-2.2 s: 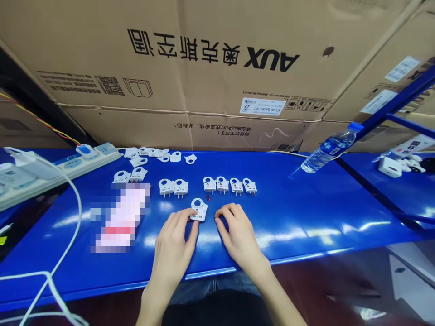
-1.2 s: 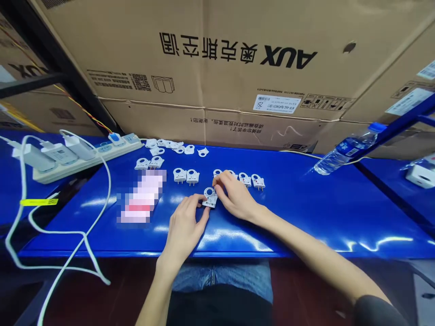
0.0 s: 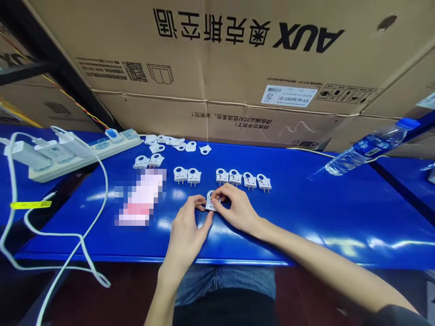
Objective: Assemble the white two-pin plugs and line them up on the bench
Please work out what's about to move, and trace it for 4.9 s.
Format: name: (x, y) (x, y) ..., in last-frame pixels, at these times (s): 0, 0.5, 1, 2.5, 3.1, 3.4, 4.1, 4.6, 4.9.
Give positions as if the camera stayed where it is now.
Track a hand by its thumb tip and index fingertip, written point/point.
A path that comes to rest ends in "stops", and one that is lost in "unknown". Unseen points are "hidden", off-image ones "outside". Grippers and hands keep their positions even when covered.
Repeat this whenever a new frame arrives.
white two-pin plug: (211, 201) (210, 201) (209, 202) (209, 198) (209, 199) (209, 197) (209, 196) (209, 192) (206, 179)
small red and black wired component: (212, 199) (211, 199) (209, 200) (208, 199) (208, 199) (209, 197) (208, 196) (207, 192) (204, 179)
left hand: (210, 210)/(205, 200) (211, 210)/(208, 199) (210, 209)/(210, 200) (205, 207)/(205, 197) (204, 207)/(209, 203) (205, 207)/(208, 202) (205, 206)/(209, 200) (202, 205)/(203, 194) (192, 192)/(191, 180)
right hand: (214, 200)/(212, 201) (214, 199)/(212, 201) (213, 199)/(209, 201) (216, 206)/(209, 202) (215, 206)/(210, 203) (216, 205)/(212, 203) (215, 203)/(210, 201) (215, 198)/(211, 195) (211, 184)/(210, 181)

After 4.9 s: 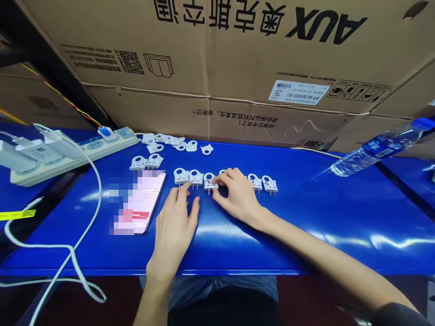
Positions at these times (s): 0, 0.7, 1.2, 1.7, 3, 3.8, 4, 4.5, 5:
white two-pin plug: (196, 177) (195, 188) (202, 197) (214, 201) (224, 203) stops
left hand: (196, 196)/(194, 183) (196, 201)/(195, 195) (202, 208)/(201, 204) (210, 213)/(211, 206) (215, 220)/(223, 208) stops
right hand: (216, 187)/(214, 184) (226, 193)/(221, 186) (228, 202)/(225, 200) (232, 207)/(228, 211) (229, 198)/(223, 200) (228, 201)/(225, 203) (227, 202)/(227, 204) (226, 200)/(223, 198) (224, 200)/(220, 202)

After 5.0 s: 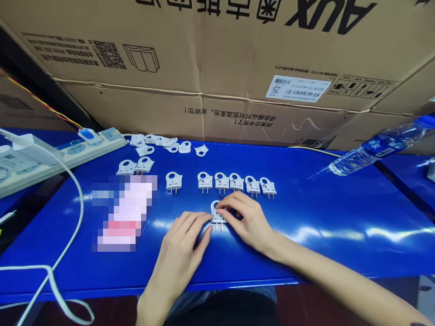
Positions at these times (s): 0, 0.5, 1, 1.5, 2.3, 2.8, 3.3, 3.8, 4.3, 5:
white two-pin plug: (217, 214) (216, 214) (217, 214) (218, 213) (218, 212) (214, 212) (207, 209) (192, 200) (190, 193) (189, 186)
small red and black wired component: (216, 210) (215, 209) (215, 211) (216, 211) (215, 212) (211, 213) (204, 209) (188, 200) (186, 193) (186, 187)
small red and black wired component: (222, 198) (222, 198) (222, 198) (222, 198) (222, 198) (224, 196) (224, 203) (225, 205) stops
left hand: (210, 229)/(217, 215) (209, 228)/(213, 220) (208, 226)/(211, 212) (209, 227)/(213, 215) (209, 229)/(216, 220) (207, 226)/(214, 215) (200, 221)/(205, 214) (186, 211)/(190, 205) (186, 201)/(188, 197) (182, 194)/(186, 190)
right hand: (220, 209)/(216, 212) (218, 211)/(214, 213) (222, 209)/(214, 209) (221, 219)/(218, 211) (215, 221)/(215, 211) (231, 202)/(224, 197) (228, 207)/(226, 205) (232, 209)/(228, 211) stops

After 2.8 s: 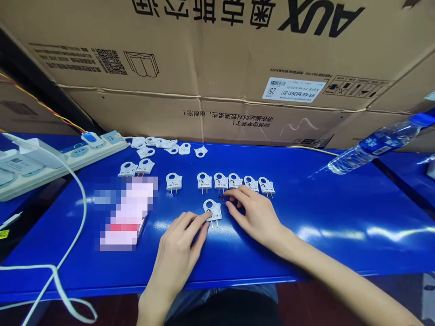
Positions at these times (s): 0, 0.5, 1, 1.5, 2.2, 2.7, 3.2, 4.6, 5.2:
white two-pin plug: (213, 211) (205, 209) (191, 199) (189, 193) (188, 186) (189, 182) stops
white two-pin plug: (174, 182) (174, 182) (174, 182) (174, 182) (168, 182) (166, 181) (170, 194) (218, 224) (211, 220)
small red and black wired component: (209, 212) (203, 209) (187, 200) (186, 193) (185, 187) (186, 183) stops
small red and black wired component: (222, 196) (223, 202) (224, 205) (223, 206) (224, 208) (222, 209) (222, 211) (214, 219) (207, 220)
left hand: (206, 225)/(213, 214) (199, 220)/(204, 213) (185, 211)/(189, 205) (185, 201)/(188, 198) (182, 194)/(185, 190) (182, 188)/(184, 182) (175, 202)/(173, 197) (214, 236)/(216, 230) (207, 236)/(208, 232)
right hand: (229, 201)/(223, 197) (227, 206)/(225, 205) (231, 209)/(227, 210) (231, 210)/(223, 209) (230, 210)/(225, 212) (228, 211)/(221, 212) (223, 214)/(222, 215) (217, 219)/(213, 221) (223, 214)/(213, 212)

